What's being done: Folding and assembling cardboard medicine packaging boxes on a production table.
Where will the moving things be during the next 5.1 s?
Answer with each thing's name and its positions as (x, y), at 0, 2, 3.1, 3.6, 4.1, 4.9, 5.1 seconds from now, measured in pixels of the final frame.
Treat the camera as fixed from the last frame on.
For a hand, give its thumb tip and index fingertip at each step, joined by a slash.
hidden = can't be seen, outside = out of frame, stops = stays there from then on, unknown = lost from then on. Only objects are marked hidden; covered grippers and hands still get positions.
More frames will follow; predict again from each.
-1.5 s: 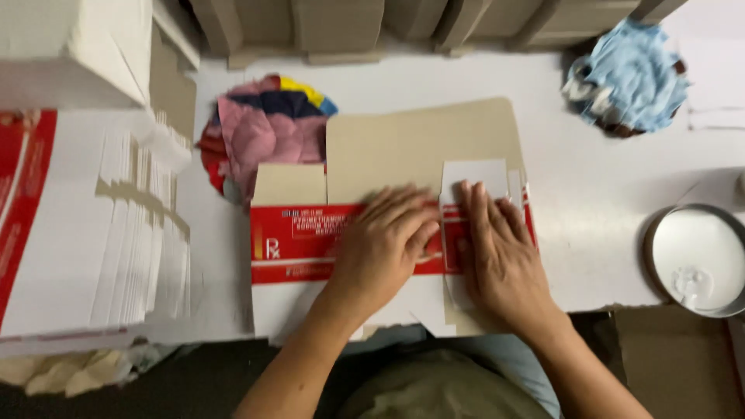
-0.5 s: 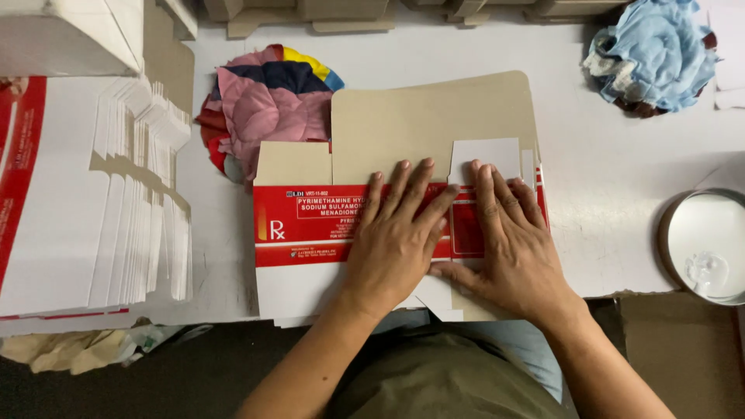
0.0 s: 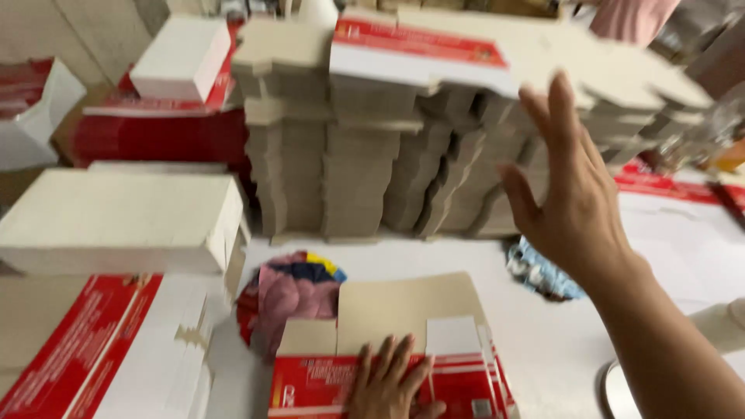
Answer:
red and white medicine carton: (425, 49) (395, 367) (392, 363) (398, 362) (400, 362) (394, 376) (389, 373)
left hand: (440, 404)/(424, 355) outside (369, 388)/(350, 339) (374, 398)/(353, 344) (374, 396)/(355, 342) (413, 359)/(408, 349) (413, 362)/(404, 350)
right hand: (491, 183)/(532, 98) (438, 402)/(448, 329) outside/(437, 337) outside/(440, 331) outside/(442, 333) outside/(662, 401) outside/(666, 416)

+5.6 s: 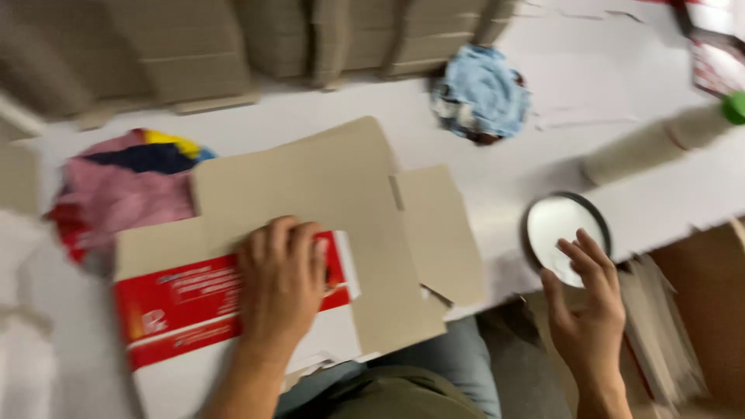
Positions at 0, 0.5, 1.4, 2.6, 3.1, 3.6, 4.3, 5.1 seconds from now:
red and white medicine carton: (291, 262) (286, 261) (281, 256) (271, 262) (268, 257) (271, 271) (278, 271) (274, 282)
pink multicolored cloth pad: (130, 192) (130, 192) (130, 192) (130, 192) (130, 192) (130, 192) (101, 108) (294, 316)
left hand: (324, 244)/(313, 228) (316, 243)/(304, 230) (313, 242)/(302, 231) (303, 246)/(300, 234) (310, 241)/(298, 228) (230, 250)/(229, 219) (142, 179)/(118, 104) (294, 309)/(306, 303)
right hand: (537, 276)/(550, 246) (353, 264)/(322, 236) (380, 316)/(344, 291) (347, 268)/(345, 217) (324, 285)/(333, 214) (323, 291)/(330, 221) (344, 283)/(342, 227) (352, 279)/(344, 224)

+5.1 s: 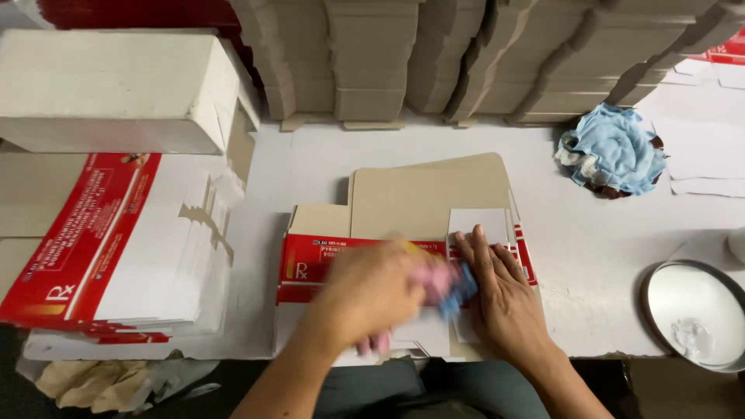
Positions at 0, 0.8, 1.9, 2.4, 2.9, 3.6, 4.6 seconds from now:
red and white medicine carton: (405, 258) (404, 292) hidden hidden (452, 276) (399, 239) (396, 249)
stack of folded medicine cartons: hidden (404, 298) (423, 217) (440, 220) (452, 257) (400, 241) (396, 251)
pink multicolored cloth pad: (419, 289) (301, 146) stops
left hand: (423, 280)/(431, 280) (315, 335)/(280, 301) (311, 274)/(254, 197) (366, 263)/(331, 222) (358, 291)/(328, 258) (320, 242)/(291, 216) (371, 255)/(344, 227)
right hand: (470, 273)/(475, 221) (490, 276)/(533, 203) unknown

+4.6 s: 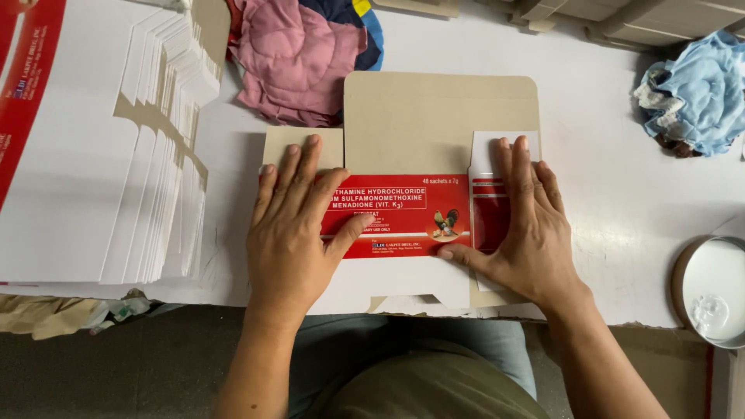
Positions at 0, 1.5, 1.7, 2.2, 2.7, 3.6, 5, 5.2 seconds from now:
left hand: (373, 216)/(341, 173) (371, 218)/(332, 151) (364, 219)/(331, 151) (413, 231)/(420, 172) (471, 264)/(458, 189) (478, 197)/(466, 174) (500, 171)/(497, 149) (486, 171)/(495, 149)
right hand: (437, 262)/(525, 139) (475, 212)/(489, 148) (475, 216)/(504, 150) (467, 224)/(542, 146) (486, 230)/(569, 127) (586, 163)/(469, 149) (604, 163)/(468, 145) (601, 165)/(467, 144)

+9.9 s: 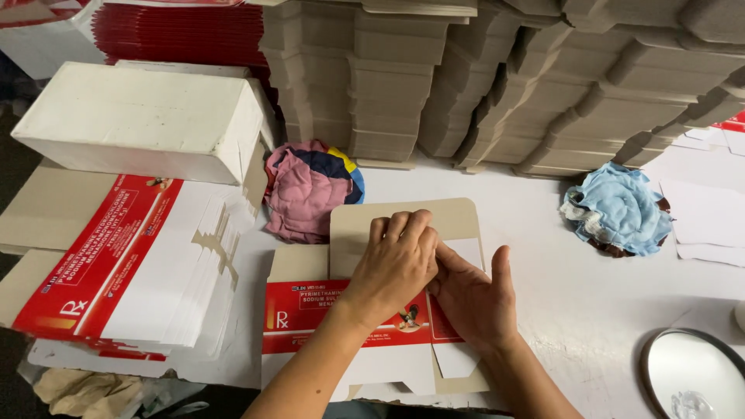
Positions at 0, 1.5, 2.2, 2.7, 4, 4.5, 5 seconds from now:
left hand: (433, 248)/(426, 241) (441, 246)/(435, 238) (434, 247)/(434, 233) (434, 267)/(427, 262) (432, 251)/(426, 238) (437, 254)/(432, 239) (434, 252)/(429, 233)
right hand: (506, 245)/(416, 237) (507, 245)/(417, 238) (502, 248)/(416, 242) (512, 247)/(423, 235) (508, 251)/(421, 234) stops

